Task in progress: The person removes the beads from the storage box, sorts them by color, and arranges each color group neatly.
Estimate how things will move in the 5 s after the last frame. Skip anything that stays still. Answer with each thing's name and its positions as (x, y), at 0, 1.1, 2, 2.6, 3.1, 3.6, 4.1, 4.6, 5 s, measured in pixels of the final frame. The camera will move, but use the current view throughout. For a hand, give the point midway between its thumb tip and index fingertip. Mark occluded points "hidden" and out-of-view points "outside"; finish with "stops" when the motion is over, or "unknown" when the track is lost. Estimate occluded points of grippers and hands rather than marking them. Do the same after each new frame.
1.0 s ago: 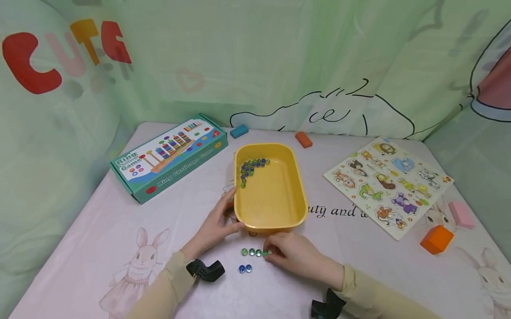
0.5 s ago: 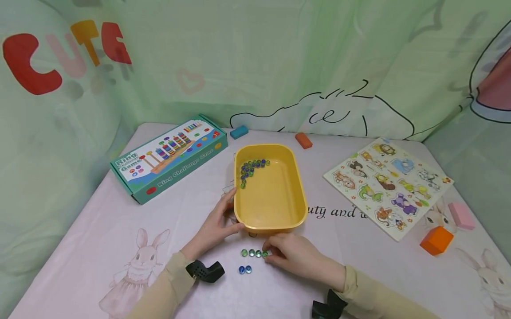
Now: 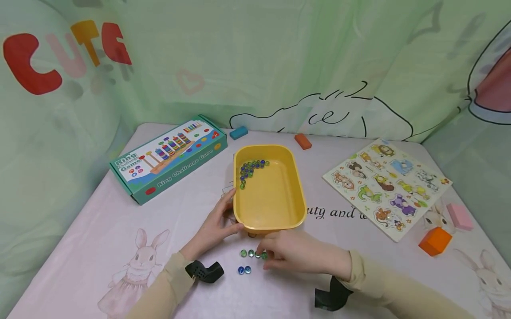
green glass bead: hidden hidden hidden (247, 186) (260, 190) (265, 201) (272, 227) (274, 254) (272, 254)
right hand: (273, 262) (263, 191) (254, 188) (259, 191) (272, 191) (278, 204) (284, 229) (284, 256) (281, 256)

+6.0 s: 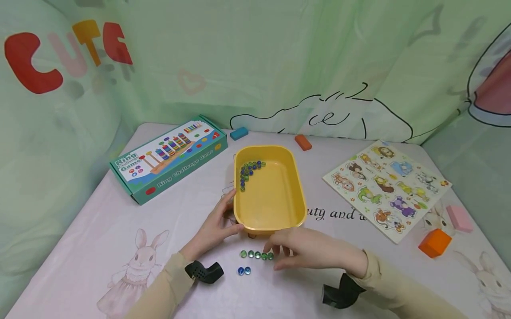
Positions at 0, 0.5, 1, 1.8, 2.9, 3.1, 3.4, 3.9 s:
green glass bead: hidden hidden hidden hidden (268, 205) (273, 215) (278, 233) (280, 259)
right hand: (281, 262) (271, 213) (263, 189) (254, 192) (278, 208) (285, 217) (290, 236) (290, 260)

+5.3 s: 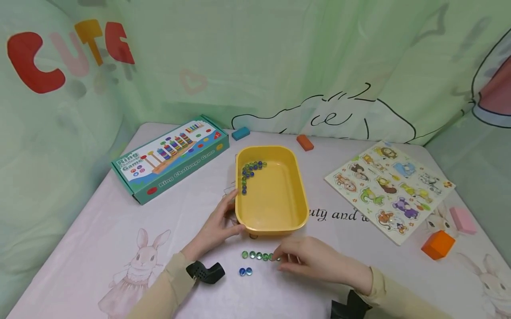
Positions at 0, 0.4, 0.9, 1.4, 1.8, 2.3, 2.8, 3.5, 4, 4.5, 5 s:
blue glass bead: (244, 191) (244, 191) (244, 191) (244, 191) (244, 194) (252, 192) (264, 198) (272, 227) (270, 258) (258, 268) (256, 270)
right hand: (287, 263) (279, 232) (266, 196) (259, 192) (255, 194) (265, 193) (276, 200) (285, 229) (281, 258) (269, 268) (268, 270)

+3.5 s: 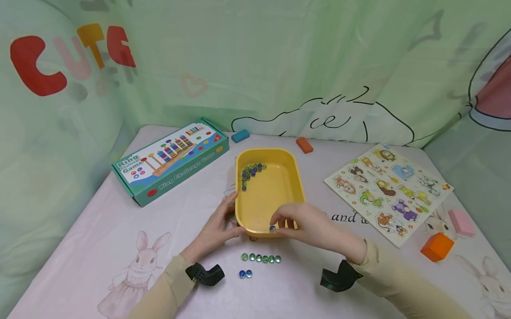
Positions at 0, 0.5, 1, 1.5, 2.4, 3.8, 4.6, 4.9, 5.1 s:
blue glass bead: (272, 229) (270, 259) (258, 270) (256, 272) stops
blue glass bead: hidden hidden hidden hidden hidden hidden (255, 192) (260, 199) (264, 205)
right hand: (285, 231) (281, 260) (269, 270) (268, 272) (268, 263) (258, 189) (267, 195) (273, 202) (276, 208)

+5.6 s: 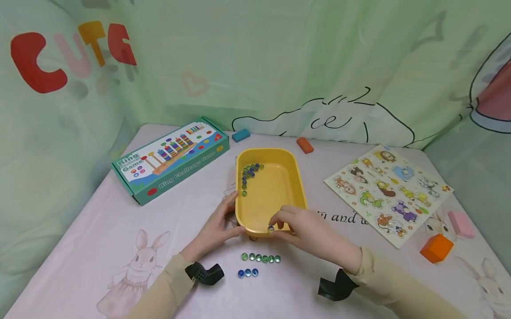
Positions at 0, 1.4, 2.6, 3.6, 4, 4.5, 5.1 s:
blue glass bead: (271, 229) (262, 271) stops
green glass bead: (244, 193) (244, 193) (244, 193) (244, 193) (246, 198) (264, 201) (276, 217)
right hand: (283, 231) (273, 272) (273, 229) (257, 194) (258, 199) (276, 202) (288, 220)

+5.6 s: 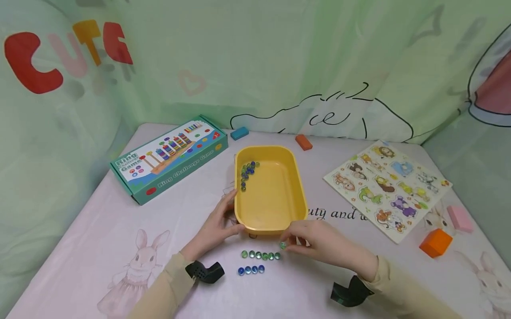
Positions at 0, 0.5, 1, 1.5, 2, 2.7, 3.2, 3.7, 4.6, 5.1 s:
green glass bead: (283, 245) (285, 256) (284, 256) (284, 256) (283, 257) (283, 257) (283, 257) (283, 257) hidden hidden
green glass bead: hidden hidden hidden hidden (243, 190) (243, 190) (249, 189) (257, 198) (269, 253) (271, 268)
right hand: (295, 247) (297, 257) (295, 256) (287, 261) (270, 205) (256, 190) (259, 192) (269, 200) (280, 255) (281, 269)

